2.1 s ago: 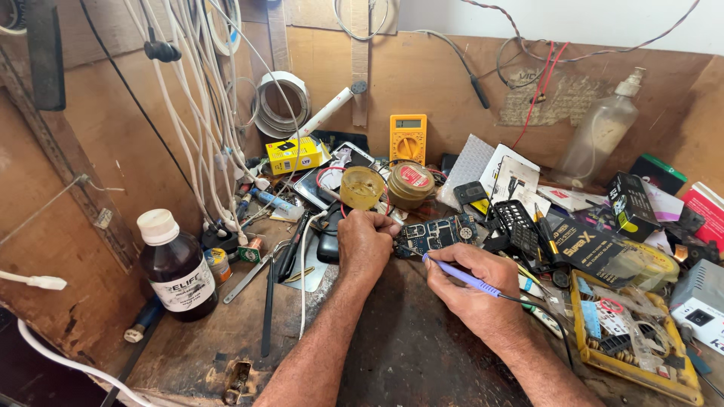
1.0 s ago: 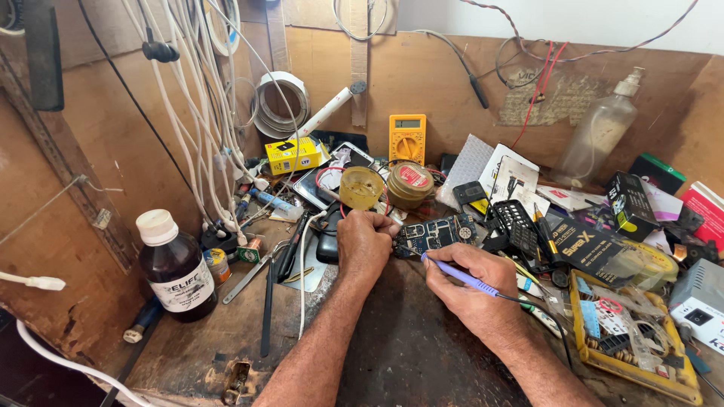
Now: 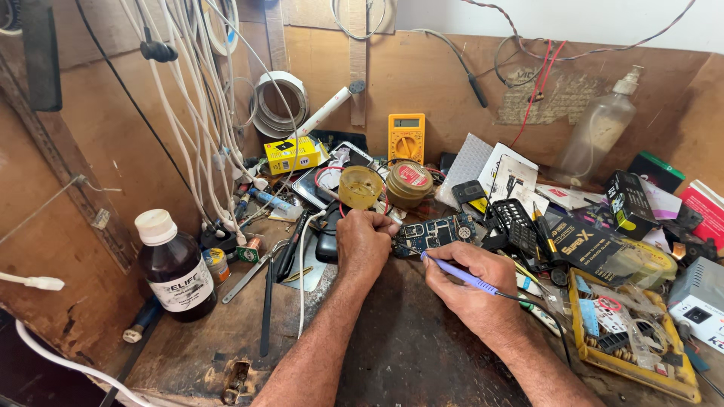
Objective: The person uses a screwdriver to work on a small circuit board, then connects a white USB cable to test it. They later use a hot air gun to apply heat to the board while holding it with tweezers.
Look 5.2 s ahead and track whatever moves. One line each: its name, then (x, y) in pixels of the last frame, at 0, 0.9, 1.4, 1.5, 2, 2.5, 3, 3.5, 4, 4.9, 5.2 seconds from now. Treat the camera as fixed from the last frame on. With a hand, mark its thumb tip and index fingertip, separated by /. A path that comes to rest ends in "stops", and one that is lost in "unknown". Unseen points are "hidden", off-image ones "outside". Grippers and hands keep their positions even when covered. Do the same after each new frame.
phone circuit board: (433, 234) (430, 234) (427, 226) (421, 228) (405, 237) (427, 229) stops
purple soldering iron: (460, 274) (475, 266) (508, 249) (510, 246) (516, 240) outside outside outside outside hidden hidden
left hand: (394, 226)/(391, 224) (393, 223)/(391, 225) (392, 219)/(391, 221) (391, 221)/(389, 226) (379, 232)/(368, 235) (651, 261)/(636, 199) outside outside outside (516, 168)/(513, 129) (430, 228)/(421, 191)
right hand: (427, 265)/(430, 252) (441, 247)/(449, 237) (483, 222)/(495, 216) (485, 219)/(497, 214) (489, 216)/(499, 210) outside outside outside outside (534, 150)/(513, 147) (470, 210)/(458, 208)

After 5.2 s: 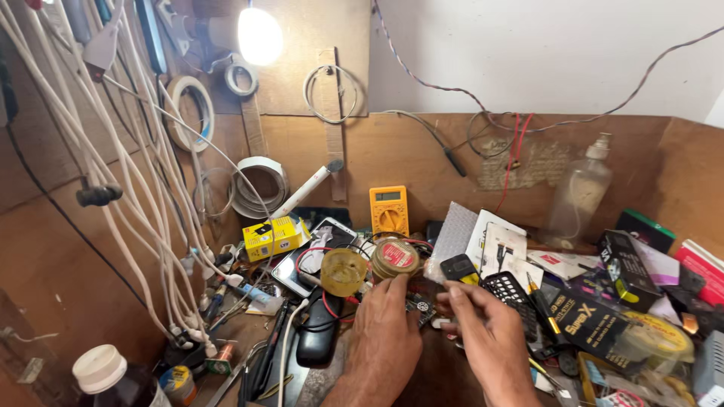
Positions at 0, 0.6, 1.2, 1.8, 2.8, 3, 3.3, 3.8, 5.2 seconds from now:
phone circuit board: (420, 313) (403, 326) (405, 334) (401, 336) (418, 325) (420, 328) (407, 343) (399, 341) (371, 275)
white USB cable: (284, 350) (284, 350) (284, 350) (284, 350) (284, 350) (284, 350) (289, 377) outside outside
left hand: (416, 315)/(403, 274) (415, 353)/(385, 320) (415, 353)/(377, 320) (402, 340)/(383, 331) (404, 333)/(411, 312) (407, 330)/(411, 310) (312, 308)/(292, 293) (331, 311)/(320, 291) (375, 293)/(374, 284)
right hand: (457, 291)/(445, 286) (441, 313)/(441, 305) (435, 325)/(436, 316) (431, 320)/(437, 313) (433, 323)/(442, 303) (432, 324)/(438, 308) (417, 329)/(421, 321) (418, 312)/(415, 317) (434, 313)/(427, 318)

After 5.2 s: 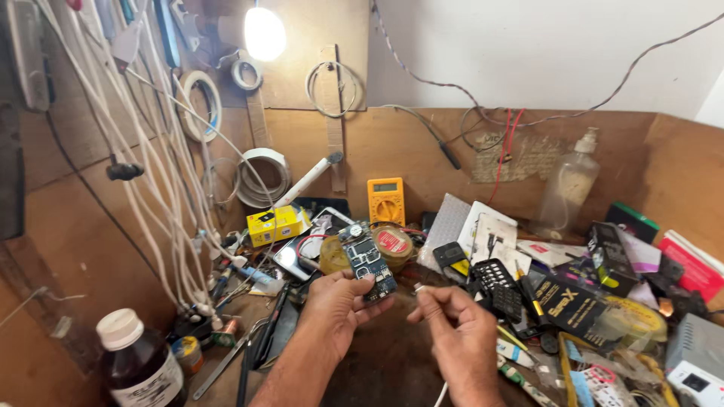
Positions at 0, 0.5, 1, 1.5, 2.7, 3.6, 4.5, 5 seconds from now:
phone circuit board: (366, 261) (376, 259) (377, 260) (375, 261) (380, 258) (375, 262) (384, 258) (374, 259)
white USB cable: (442, 392) (439, 400) (439, 400) (435, 402) (435, 406) outside (436, 399) (401, 303)
left hand: (370, 279)/(369, 271) (388, 277)/(387, 265) (390, 275)/(387, 266) (391, 277)/(385, 271) (396, 278)/(394, 272) (390, 280)/(387, 273) (400, 270)/(405, 258) (385, 277)/(393, 257)
right hand: (424, 297)/(418, 302) (410, 304)/(405, 308) (412, 302)/(408, 303) (414, 300)/(410, 302) (411, 303)/(408, 307) (405, 307)/(401, 309) (413, 301)/(418, 296) (403, 310)/(407, 304)

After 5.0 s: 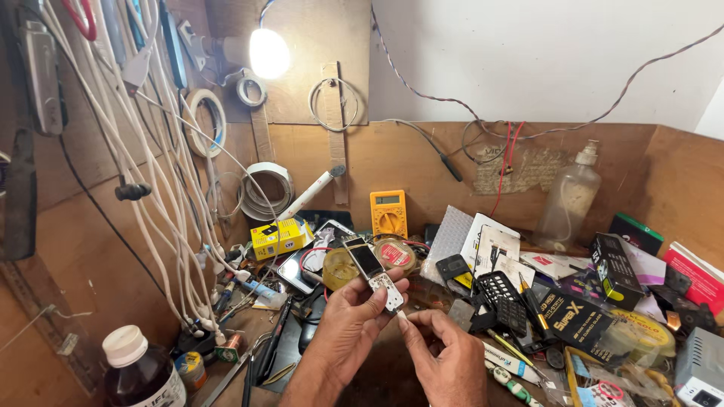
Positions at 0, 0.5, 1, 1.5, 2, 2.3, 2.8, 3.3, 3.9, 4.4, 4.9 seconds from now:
phone circuit board: (374, 272) (375, 274) (381, 278) (384, 279) (385, 279) (383, 280) (383, 281) (383, 281) (383, 280) (388, 266) (385, 272)
white USB cable: (402, 317) (425, 399) (422, 396) (418, 394) (415, 393) (416, 393) (419, 394) (418, 393) (418, 393) (419, 374) (419, 377)
left hand: (385, 290)/(393, 270) (387, 293)/(395, 273) (388, 294)/(400, 278) (387, 292)/(403, 279) (385, 289)/(404, 277) (389, 299)/(401, 279) (394, 309)/(400, 281) (395, 308)/(403, 279) (394, 312)/(401, 282) (389, 292)/(392, 284) (402, 299)/(394, 285)
right hand: (404, 324)/(407, 318) (401, 328)/(404, 321) (398, 330)/(403, 332) (398, 333)/(406, 333) (397, 334)/(405, 335) (396, 332)/(405, 335) (398, 333)/(407, 336) (398, 332)/(408, 335) (398, 332)/(408, 335) (412, 318)/(406, 328) (405, 324)/(402, 337)

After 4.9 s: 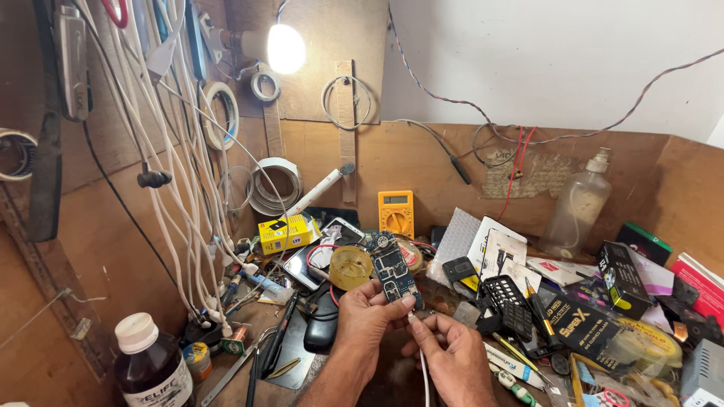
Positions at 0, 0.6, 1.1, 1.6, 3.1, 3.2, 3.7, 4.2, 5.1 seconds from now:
phone circuit board: (395, 271) (392, 271) (396, 272) (386, 270) (386, 268) (386, 267) (392, 265) (364, 228) (271, 271)
left hand: (411, 299)/(403, 284) (411, 297)/(405, 286) (398, 284)/(407, 288) (395, 277)/(402, 276) (401, 284)/(408, 272) (402, 285)/(408, 273) (406, 283)/(411, 269) (375, 246)/(379, 236) (294, 276)/(291, 267)
right hand: (412, 324)/(408, 337) (412, 323)/(407, 334) (417, 320)/(410, 332) (415, 323)/(415, 324) (415, 315)/(411, 328) (414, 316)/(409, 329) (415, 315)/(411, 328) (418, 316)/(414, 329) (296, 255)/(284, 254)

